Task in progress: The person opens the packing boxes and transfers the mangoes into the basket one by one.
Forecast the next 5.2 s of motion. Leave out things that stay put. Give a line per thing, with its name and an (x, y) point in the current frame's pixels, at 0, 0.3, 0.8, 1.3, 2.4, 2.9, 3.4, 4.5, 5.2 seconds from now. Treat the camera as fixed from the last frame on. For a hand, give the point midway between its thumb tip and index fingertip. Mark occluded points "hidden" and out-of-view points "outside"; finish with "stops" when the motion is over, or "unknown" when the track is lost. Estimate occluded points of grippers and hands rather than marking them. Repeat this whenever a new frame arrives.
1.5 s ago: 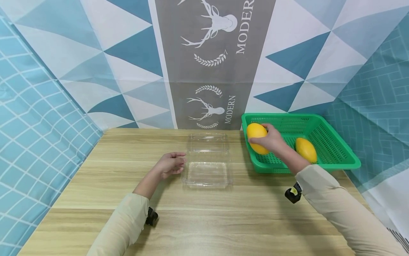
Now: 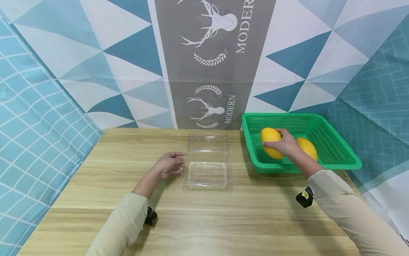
yellow mango: (272, 143) (275, 144) (280, 145) (284, 146) (289, 148) stops
right hand: (268, 136) (271, 136) (277, 138) (280, 139) (285, 141) stops

